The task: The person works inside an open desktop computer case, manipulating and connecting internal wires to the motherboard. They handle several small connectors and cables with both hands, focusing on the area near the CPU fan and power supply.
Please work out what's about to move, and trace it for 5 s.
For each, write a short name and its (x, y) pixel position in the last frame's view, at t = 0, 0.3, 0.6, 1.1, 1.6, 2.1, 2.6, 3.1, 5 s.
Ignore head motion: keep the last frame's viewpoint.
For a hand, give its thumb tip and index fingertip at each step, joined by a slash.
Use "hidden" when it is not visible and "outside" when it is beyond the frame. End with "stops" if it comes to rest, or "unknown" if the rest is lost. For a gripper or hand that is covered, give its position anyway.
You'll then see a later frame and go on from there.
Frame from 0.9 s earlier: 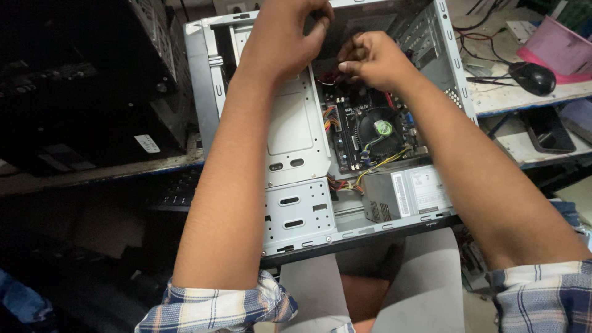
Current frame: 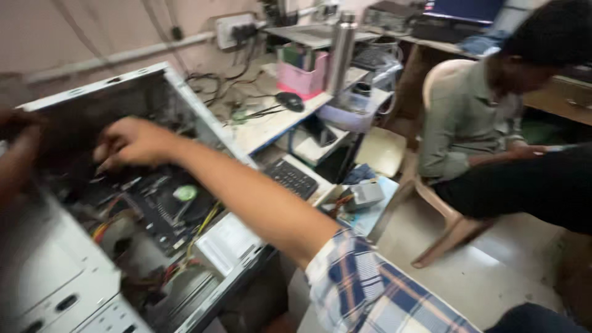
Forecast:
bundle of thin red wires with connectors: (92, 176) (90, 179) (105, 179) (99, 174) (97, 176) (98, 173) (93, 179) (95, 175) hidden
left hand: (39, 138)/(40, 138) (20, 148)/(18, 147) (35, 140)/(26, 133) (30, 139)/(27, 132) (26, 141)/(25, 136) (27, 143)/(20, 137) (26, 140)/(17, 134) (29, 144)/(23, 137) unknown
right hand: (102, 172)/(97, 160) (119, 177)/(113, 173) (124, 182)/(112, 184) (136, 170)/(106, 175) (138, 175)/(110, 179) (132, 168)/(119, 169) (133, 174)/(107, 183) (135, 175)/(126, 176) unknown

